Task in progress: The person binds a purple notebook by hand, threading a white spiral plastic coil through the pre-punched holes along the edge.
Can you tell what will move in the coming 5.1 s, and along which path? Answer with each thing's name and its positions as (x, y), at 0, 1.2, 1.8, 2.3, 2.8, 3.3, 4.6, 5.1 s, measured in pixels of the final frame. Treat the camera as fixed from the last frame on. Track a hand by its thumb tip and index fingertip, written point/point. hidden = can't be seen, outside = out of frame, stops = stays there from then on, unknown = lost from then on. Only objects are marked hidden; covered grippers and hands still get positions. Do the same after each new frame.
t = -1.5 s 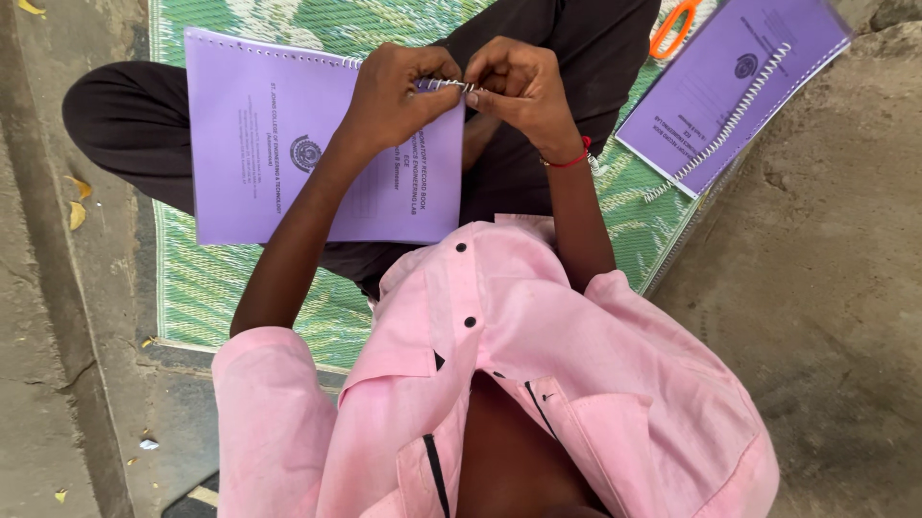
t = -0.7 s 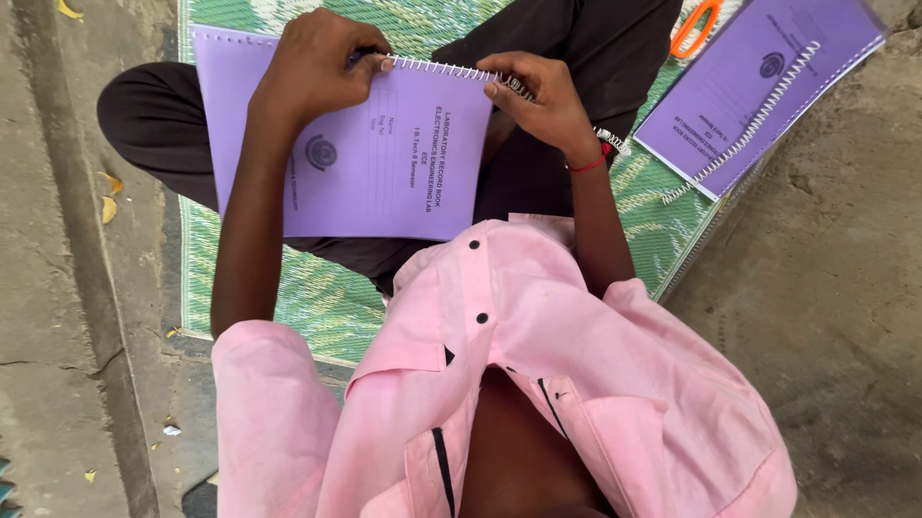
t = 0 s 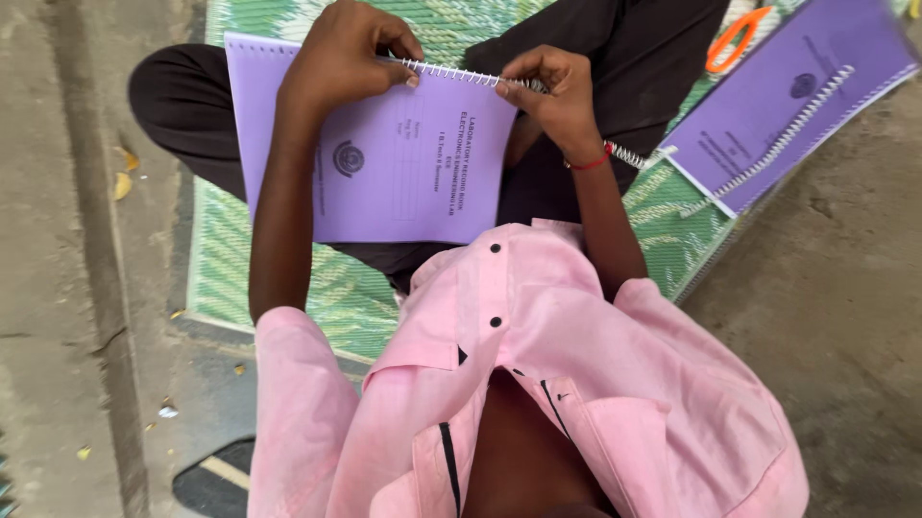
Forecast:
purple notebook: (370, 148) (376, 135) (385, 134) (383, 134) (385, 135) (386, 136) stops
white spiral coil: (527, 85) (528, 92) (543, 74) (537, 72) (538, 79) (535, 79) (537, 82) (545, 84)
left hand: (409, 82)/(409, 56) (404, 56)/(399, 48) (424, 44)/(397, 49) (411, 55)/(400, 52) (411, 62)/(415, 43) (407, 57)/(406, 45) (395, 60)/(399, 43) (414, 52)/(392, 56)
right hand: (499, 85)/(505, 77) (469, 60)/(466, 60) (441, 61)/(450, 50) (440, 58)/(440, 55) (435, 59)/(445, 61) (424, 65)/(433, 56) (415, 63)/(433, 75) (460, 52)/(496, 76)

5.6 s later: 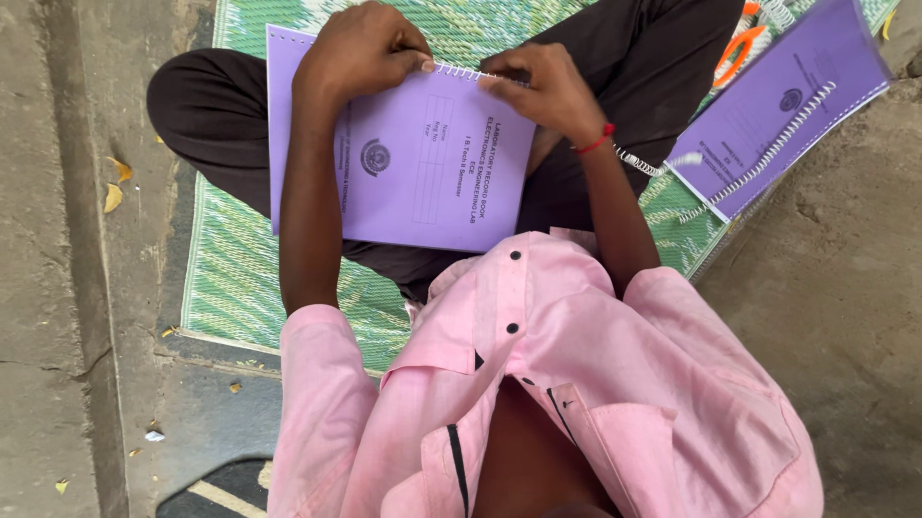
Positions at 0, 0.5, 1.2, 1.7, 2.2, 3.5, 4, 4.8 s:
white spiral coil: (547, 96) (549, 93) (556, 96) (566, 94) (574, 89) (559, 114) (561, 114) (553, 111)
left hand: (428, 65)/(425, 57) (436, 74)/(434, 58) (446, 69)/(442, 58) (462, 75)/(440, 51) (458, 71)/(437, 57) (541, 113)/(538, 104) (537, 106)/(538, 98) (530, 107)/(533, 103)
right hand: (490, 80)/(504, 75) (510, 93)/(522, 76) (530, 87)/(536, 74) (567, 89)/(555, 82) (570, 93)/(575, 80) (549, 111)/(558, 103) (551, 111)/(558, 102) (567, 112)/(552, 108)

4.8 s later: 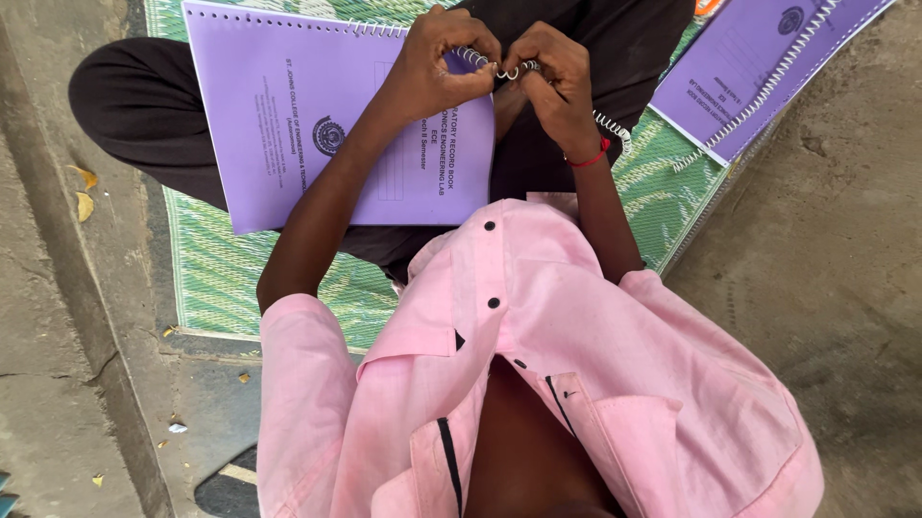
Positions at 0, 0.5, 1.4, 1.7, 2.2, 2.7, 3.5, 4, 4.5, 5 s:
purple notebook: (346, 124) (342, 125) (343, 128) (352, 125) (354, 123) (360, 119) (365, 117) (364, 118) (367, 116) (371, 117)
white spiral coil: (513, 72) (516, 48) (520, 43) (516, 39) (503, 48) (498, 41) (505, 45) (505, 38) (513, 34) (515, 42)
left hand: (487, 71)/(490, 66) (479, 55)/(482, 37) (449, 41)/(432, 37) (376, 11)/(358, 13) (332, 27)/(333, 16) (361, 18)/(365, 8) (360, 27)/(349, 7) (368, 8)/(349, 12) (356, 8)/(355, 5) (365, 16)/(352, 18)
right hand: (530, 71)/(511, 69) (517, 52)/(520, 36) (525, 45)/(529, 32) (518, 39)/(517, 27) (483, 45)/(485, 41) (456, 39)/(457, 22) (427, 37)/(431, 31) (406, 22)/(408, 20) (398, 16)/outside (387, 15)/outside

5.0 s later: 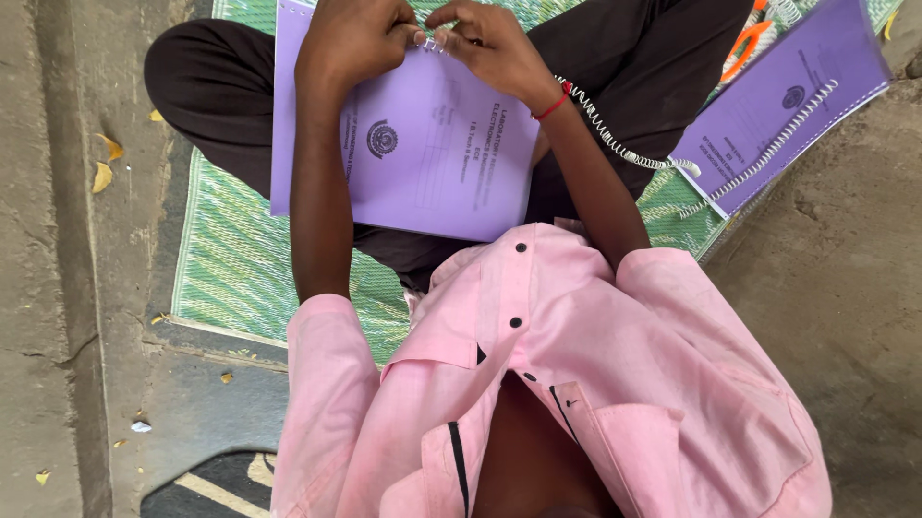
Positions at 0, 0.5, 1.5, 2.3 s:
left hand: (419, 35)/(406, 35) (414, 25)/(413, 24) (417, 27)/(411, 26) (461, 61)/(453, 41)
right hand: (439, 37)/(434, 9) (488, 67)/(483, 37) (467, 59)/(471, 49) (560, 65)/(561, 52)

